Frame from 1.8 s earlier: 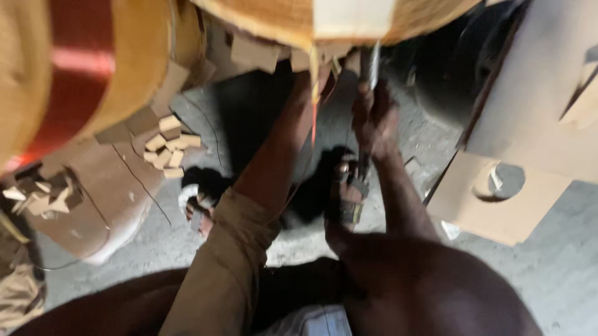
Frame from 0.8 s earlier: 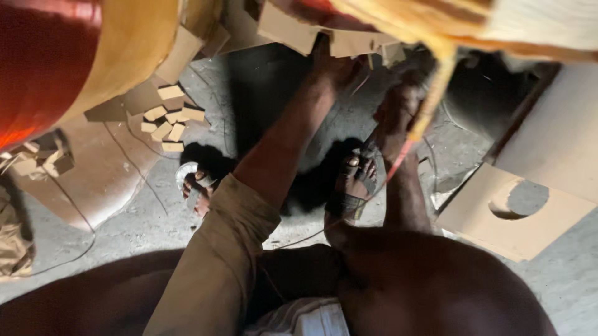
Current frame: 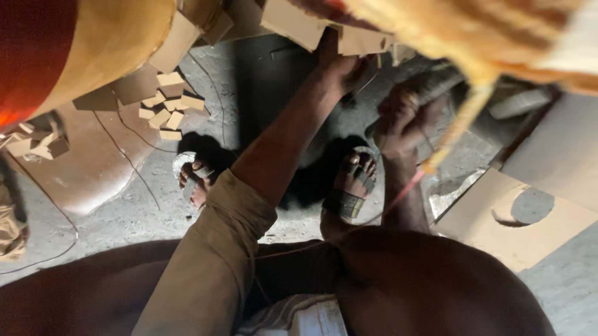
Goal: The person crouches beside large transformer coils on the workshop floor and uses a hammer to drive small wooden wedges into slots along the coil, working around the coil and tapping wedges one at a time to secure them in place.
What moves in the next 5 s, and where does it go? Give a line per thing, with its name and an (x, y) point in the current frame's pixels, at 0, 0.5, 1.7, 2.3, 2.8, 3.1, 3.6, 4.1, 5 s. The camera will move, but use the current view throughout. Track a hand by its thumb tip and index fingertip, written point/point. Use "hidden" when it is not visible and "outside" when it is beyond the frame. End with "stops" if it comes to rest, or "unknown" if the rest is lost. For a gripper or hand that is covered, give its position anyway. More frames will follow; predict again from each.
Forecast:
metal-handled ball-peen hammer: (422, 95) (415, 67) (449, 50) (463, 36) (489, 39) (485, 23) (515, 31) (502, 7) (539, 19)
left hand: (376, 26)/(379, 22) (382, 18)/(385, 13) outside outside outside outside outside outside outside
right hand: (405, 85)/(419, 68) (411, 71)/(421, 58) (434, 57)/(435, 50) (452, 41)/(454, 35) (499, 31)/(466, 38) (473, 26)/(466, 36) (512, 16)/(489, 21) (488, 14)/(480, 32) (521, 1)/outside

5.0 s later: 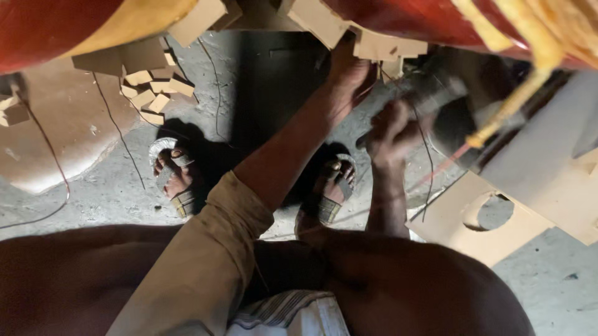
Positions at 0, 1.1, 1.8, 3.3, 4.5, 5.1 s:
metal-handled ball-peen hammer: (419, 107) (420, 75) (436, 72) (439, 61) (446, 67) (431, 67)
left hand: (383, 30)/(386, 19) (388, 14)/(388, 6) (409, 31)/(414, 21) (398, 19)/(395, 2) (417, 9)/outside (393, 13)/(396, 9)
right hand: (404, 93)/(407, 82) (406, 79)/(416, 73) (418, 74)/(420, 75) (414, 71)/(420, 75) (424, 68)/(422, 69) (420, 71)/(428, 61)

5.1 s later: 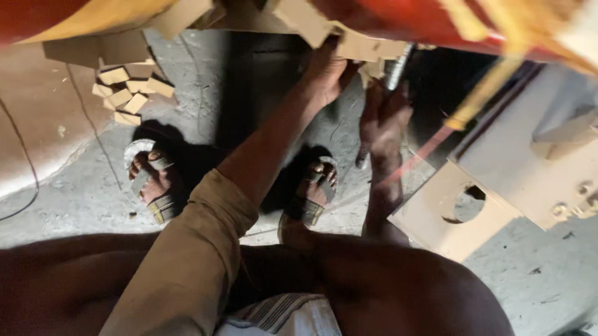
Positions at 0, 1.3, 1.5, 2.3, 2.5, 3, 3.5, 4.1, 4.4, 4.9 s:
metal-handled ball-peen hammer: (391, 86) (316, 152) (324, 139) (336, 138) (334, 128) (322, 146) (311, 154) (323, 140) (328, 156) (354, 146)
left hand: (356, 33)/(360, 28) (339, 2)/outside (351, 21)/(354, 8) outside (386, 20)/(374, 13) (335, 61)/outside (321, 55)/(335, 5) (314, 55)/(309, 29) (320, 34)/(326, 17) (305, 42)/(316, 26)
right hand: (380, 90)/(388, 80) (305, 145)/(322, 138) (310, 143)/(315, 144) (330, 131)/(320, 134) (321, 133)/(319, 116) (309, 145)/(309, 149) (298, 155)/(300, 150) (321, 138)/(313, 135) (318, 161)/(319, 155) (340, 151)/(351, 138)

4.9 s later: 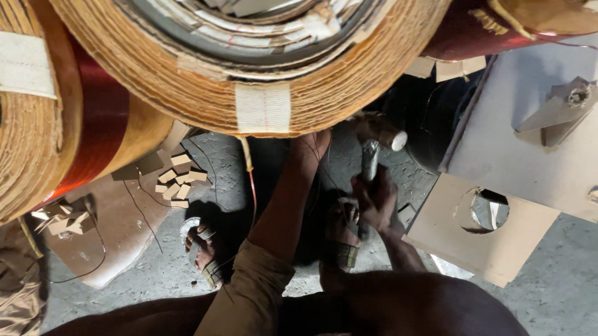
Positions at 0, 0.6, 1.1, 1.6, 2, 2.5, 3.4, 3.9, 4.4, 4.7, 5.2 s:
metal-handled ball-peen hammer: (368, 173) (364, 129) (343, 165) (312, 118) (321, 121) (316, 123) (332, 129) (314, 124) (315, 128) (317, 133) (317, 128)
left hand: (308, 107)/(314, 94) (302, 110)/(303, 98) (300, 96)/(283, 82) (277, 106)/(283, 102) (289, 91)/(288, 85) (297, 89)/(293, 78) (264, 90)/(268, 82) (264, 95)/(268, 84) (263, 97)/(272, 84) (266, 94)/(269, 81) (286, 107)/(284, 96)
right hand: (357, 179)/(364, 167) (354, 123)/(358, 122) (333, 169)/(337, 168) (307, 123)/(311, 122) (311, 126)/(316, 114) (309, 126)/(313, 124) (313, 132)/(317, 129) (308, 134)/(312, 134) (302, 129)/(308, 128) (297, 131)/(304, 131) (307, 132)/(314, 127)

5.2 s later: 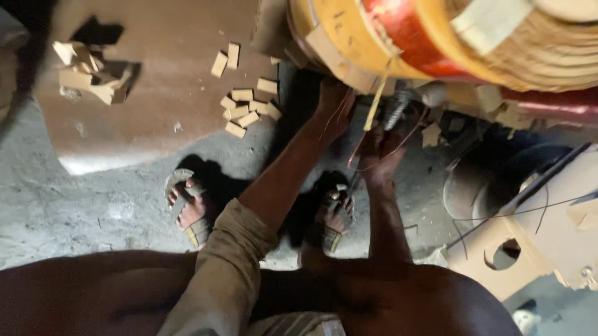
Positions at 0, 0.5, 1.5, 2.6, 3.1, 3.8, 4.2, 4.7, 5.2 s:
left hand: (360, 89)/(363, 78) (357, 72)/(361, 62) (360, 75)/(364, 64) (357, 92)/(359, 80) (355, 87)/(357, 73) (352, 76)/(353, 69) (358, 69)/(358, 61) (358, 74)/(359, 67) (362, 72)/(361, 71)
right hand: (376, 125)/(383, 123) (377, 120)/(383, 119) (368, 124)/(371, 128) (360, 124)/(360, 133) (361, 132)/(368, 125) (364, 124)/(374, 120) (367, 120)/(374, 117) (366, 125)/(376, 121) (372, 122)/(379, 121)

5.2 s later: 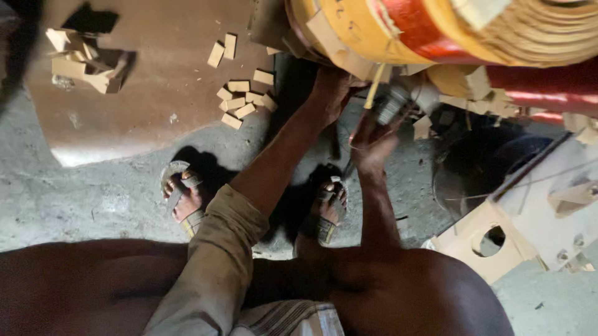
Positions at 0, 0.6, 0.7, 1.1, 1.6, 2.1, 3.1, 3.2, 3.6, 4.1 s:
metal-handled ball-peen hammer: (384, 116) (396, 118) (378, 109) (383, 107) (400, 117) (375, 110) (389, 118) (379, 109) (361, 168) (321, 176)
left hand: (360, 61)/(359, 61) (355, 60)/(360, 54) (356, 64)/(361, 57) (354, 64)/(357, 56) (355, 65)/(355, 56) (353, 87)/(353, 66) (358, 70)/(355, 61) (363, 80)/(358, 69) (353, 97)/(371, 56) (324, 87)/(344, 53)
right hand: (370, 110)/(377, 110) (371, 111)/(378, 107) (371, 112)/(380, 106) (371, 111)/(380, 108) (374, 115)/(381, 109) (366, 113)/(375, 112) (382, 108)/(392, 105) (369, 106)/(380, 112) (352, 162)/(351, 164) (312, 173)/(317, 176)

